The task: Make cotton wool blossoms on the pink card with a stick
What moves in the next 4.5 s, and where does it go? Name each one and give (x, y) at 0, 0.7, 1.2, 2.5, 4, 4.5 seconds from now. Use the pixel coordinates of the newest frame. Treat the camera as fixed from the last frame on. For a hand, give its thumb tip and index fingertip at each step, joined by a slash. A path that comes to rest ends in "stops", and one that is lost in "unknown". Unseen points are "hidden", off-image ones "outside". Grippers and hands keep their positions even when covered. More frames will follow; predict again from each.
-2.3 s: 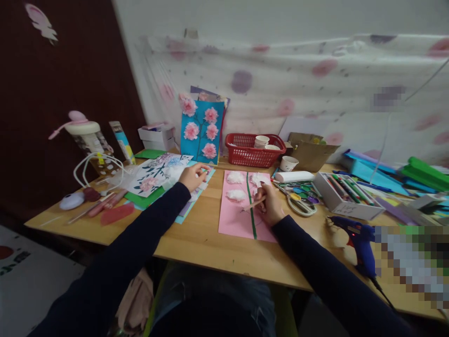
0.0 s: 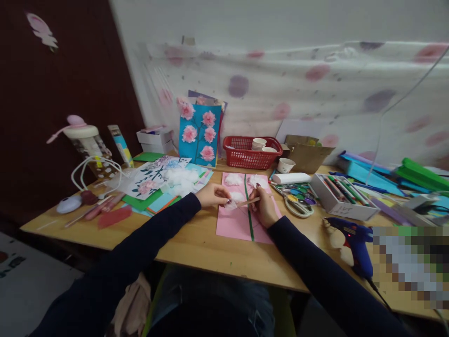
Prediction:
left hand: (231, 204)/(229, 200) (233, 208)/(232, 204) (233, 204)/(232, 201) (233, 209)/(237, 198) (226, 198)/(236, 185) (226, 198)/(237, 186)

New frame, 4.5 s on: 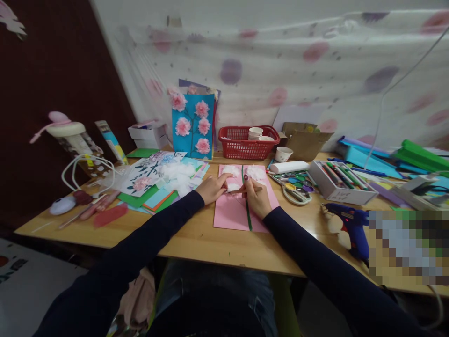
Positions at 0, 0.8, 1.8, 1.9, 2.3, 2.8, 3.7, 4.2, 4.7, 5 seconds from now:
thin pink stick: (244, 190) (247, 188) (250, 189) (250, 188) (261, 182) (243, 189) (277, 168) (278, 173) (271, 174) (269, 175)
left hand: (223, 190)/(233, 178) (224, 190)/(233, 177) (232, 197)/(230, 197) (231, 196)/(229, 197) (222, 192)/(220, 192) (222, 173)/(222, 176) (196, 178)/(198, 179) (172, 151)/(169, 158) (175, 175)/(174, 173) (175, 165)/(170, 164)
right hand: (246, 178)/(242, 192) (252, 172)/(246, 188) (262, 174)/(257, 185) (262, 174)/(257, 185) (275, 173)/(271, 182) (251, 171)/(247, 186) (285, 164)/(277, 167) (283, 167)/(278, 170) (277, 171)/(273, 172) (276, 173)/(272, 173)

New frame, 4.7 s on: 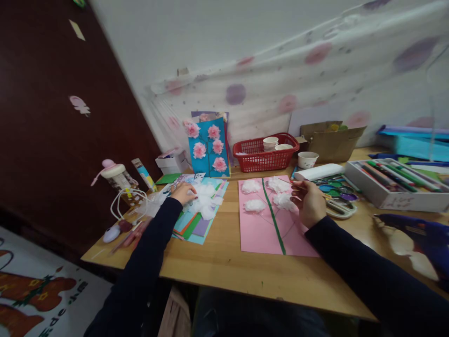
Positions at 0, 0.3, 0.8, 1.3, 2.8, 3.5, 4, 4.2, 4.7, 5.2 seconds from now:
thin pink stick: (294, 186) (292, 187) (289, 188) (281, 191) (271, 206) (272, 208) (271, 209) (271, 207) stops
small white wisp of cotton: hidden hidden (197, 192) (228, 194) (254, 209) (255, 214) (254, 214) (254, 213) (256, 213) (254, 209)
left hand: (196, 198)/(195, 195) (195, 189)/(191, 188) (199, 192)/(201, 186) (230, 191)/(227, 186) (255, 219)/(254, 202) (256, 220)/(254, 201) (253, 219)/(255, 201) (255, 220)/(254, 200) (245, 206)/(242, 194) (249, 210)/(253, 196)
right hand: (300, 183)/(296, 184) (299, 185)/(294, 185) (296, 186)/(292, 186) (283, 182)/(276, 191) (276, 186)/(272, 206) (275, 187)/(275, 209) (272, 189)/(271, 209) (273, 188)/(271, 207) (270, 192)/(270, 210) (270, 194)/(267, 207)

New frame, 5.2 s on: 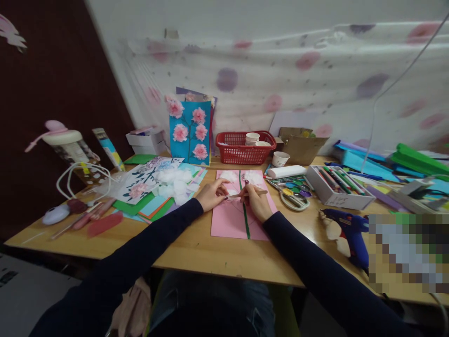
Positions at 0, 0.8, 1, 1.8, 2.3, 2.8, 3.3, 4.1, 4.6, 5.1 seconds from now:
small white wisp of cotton: hidden hidden hidden hidden hidden hidden hidden (197, 181) (226, 198) (227, 201)
left hand: (225, 198)/(230, 184) (223, 197)/(229, 183) (222, 197)/(230, 184) (223, 195)/(229, 184) (186, 180)/(184, 180) (190, 185)/(188, 185) (189, 184)/(187, 185) (199, 180)/(195, 179) (223, 201)/(225, 186) (225, 207)/(226, 191)
right hand: (246, 184)/(242, 196) (243, 185)/(239, 199) (241, 185)/(238, 200) (250, 176)/(243, 194) (253, 177)/(248, 193) (252, 178)/(247, 193) (252, 179)/(246, 193) (252, 179)/(246, 194) (249, 183)/(245, 197) (245, 184)/(243, 201)

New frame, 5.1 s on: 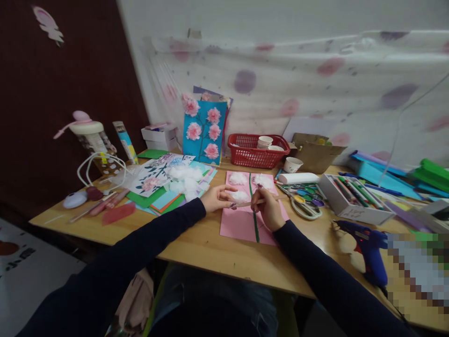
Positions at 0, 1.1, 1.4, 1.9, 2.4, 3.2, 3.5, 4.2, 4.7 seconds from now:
thin pink stick: (257, 202) (256, 205) (257, 204) (256, 204) (255, 204) (258, 204) (259, 199) (263, 197) (265, 198)
small white wisp of cotton: (239, 202) (235, 211) (235, 211) (235, 211) (235, 210) (239, 212) (238, 206) (246, 199) (249, 201)
left hand: (237, 208)/(237, 193) (237, 212)/(239, 197) (235, 213)/(239, 198) (234, 214)/(239, 197) (235, 216)/(240, 199) (241, 213)/(241, 200) (238, 211)/(237, 196) (239, 201)/(248, 188) (239, 200)/(247, 187)

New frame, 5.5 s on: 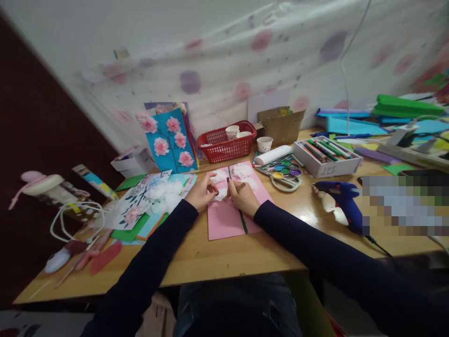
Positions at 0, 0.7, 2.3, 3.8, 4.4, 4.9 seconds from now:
left hand: (216, 193)/(218, 177) (154, 182)/(155, 181) (152, 187)/(155, 184) (213, 199)/(210, 196) (217, 204)/(216, 200) (216, 202)/(211, 199)
right hand: (227, 182)/(228, 196) (236, 177)/(236, 193) (233, 179)/(236, 195) (233, 181)/(233, 197) (231, 184)/(232, 198) (235, 180)/(233, 194)

